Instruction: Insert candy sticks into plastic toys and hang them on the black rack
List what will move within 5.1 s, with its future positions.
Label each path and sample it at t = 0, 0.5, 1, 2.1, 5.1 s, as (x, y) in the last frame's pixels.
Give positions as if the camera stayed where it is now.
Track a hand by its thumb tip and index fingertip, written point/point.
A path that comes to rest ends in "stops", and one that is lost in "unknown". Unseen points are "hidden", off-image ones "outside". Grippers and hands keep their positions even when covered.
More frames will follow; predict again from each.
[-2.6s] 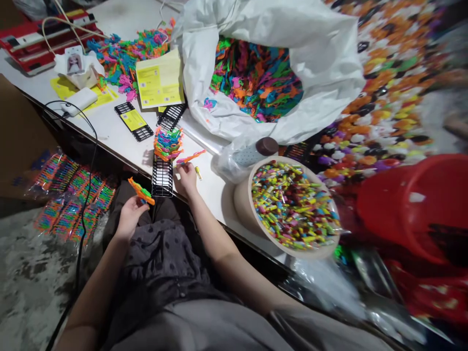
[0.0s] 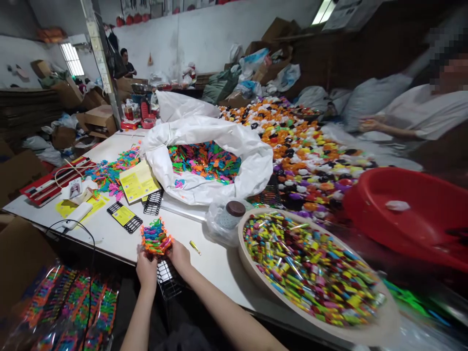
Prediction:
black plastic rack with toys: (162, 258) (175, 254) (179, 254) (175, 250) (171, 250)
left hand: (154, 255)/(150, 252) (168, 265)/(169, 263) (125, 305)/(127, 295) (131, 305)/(131, 295) unknown
right hand: (167, 250)/(167, 244) (179, 245)/(177, 243) (171, 261)/(171, 259) (169, 258)/(171, 259) (171, 244)/(177, 242)

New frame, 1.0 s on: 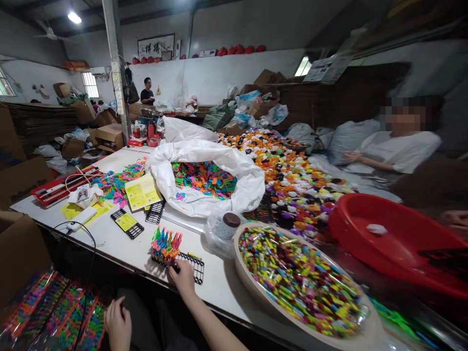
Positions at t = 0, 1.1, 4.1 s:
right hand: (171, 266)/(171, 264) (169, 263)/(171, 264) (172, 249)/(177, 248)

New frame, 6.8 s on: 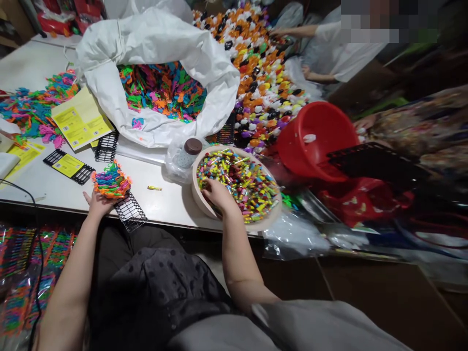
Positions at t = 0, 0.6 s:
left hand: (121, 192)/(107, 183) (161, 191)/(155, 178)
right hand: (204, 191)/(202, 183) (211, 177)/(210, 165)

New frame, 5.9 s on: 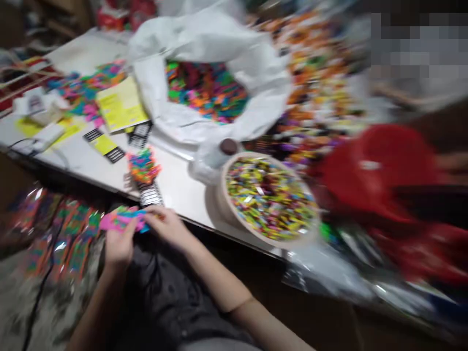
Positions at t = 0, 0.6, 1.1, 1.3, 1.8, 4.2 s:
bunch of pink, blue and green plastic toys: (124, 220) (122, 233) (127, 231) (127, 232) (126, 228) (143, 222)
yellow candy stick: hidden (156, 218) (159, 218) (159, 218) (156, 211) (160, 246)
left hand: (139, 213)/(133, 205) (126, 231)/(121, 222) (132, 229)/(123, 220) (135, 230)/(124, 221) (133, 228)/(120, 219) (154, 223)/(146, 215)
right hand: (142, 218)/(139, 215) (149, 218)/(152, 216) (152, 214)/(158, 215) (153, 213)/(160, 216) (151, 213)/(154, 210) (158, 211)/(154, 208)

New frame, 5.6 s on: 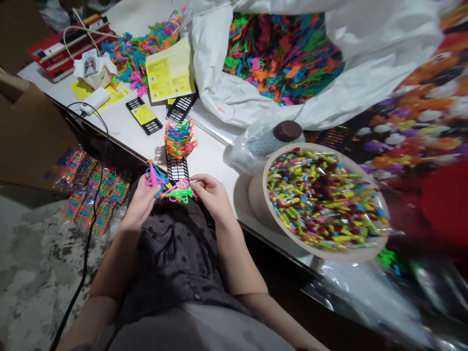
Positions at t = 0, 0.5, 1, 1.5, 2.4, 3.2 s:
bunch of pink, blue and green plastic toys: (157, 180) (167, 175) (175, 187) (174, 190) (182, 173) (160, 157)
yellow candy stick: (167, 186) (179, 191) (182, 208) (181, 211) (190, 189) (162, 172)
yellow candy stick: hidden hidden (201, 189) (198, 193) (201, 174) (195, 158)
green and pink plastic toy: (180, 193) hidden hidden hidden (180, 167) (204, 153)
left hand: (163, 183)/(159, 177) (173, 182)/(168, 175) (181, 197)/(177, 186) (181, 198)/(178, 190) (190, 180)/(183, 170) (166, 171)/(156, 164)
right hand: (191, 183)/(190, 181) (181, 183)/(183, 178) (194, 192)/(194, 183) (195, 196)/(193, 190) (198, 177)/(199, 172) (192, 156)/(197, 154)

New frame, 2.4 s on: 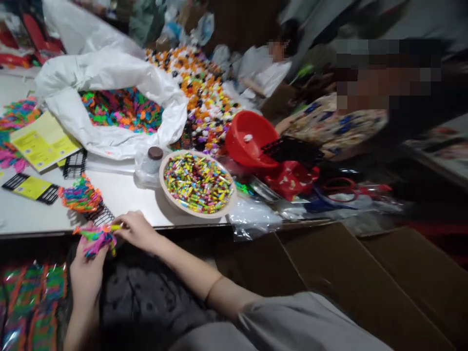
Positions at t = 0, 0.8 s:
bunch of pink, blue and green plastic toys: (97, 239) (70, 234)
yellow candy stick: (113, 248) (80, 247)
yellow candy stick: (116, 227) (113, 209)
green and pink plastic toy: (91, 234) (119, 201)
left hand: (106, 241)/(97, 233) (83, 244)/(70, 244)
right hand: (114, 232)/(113, 226) (109, 209)/(113, 204)

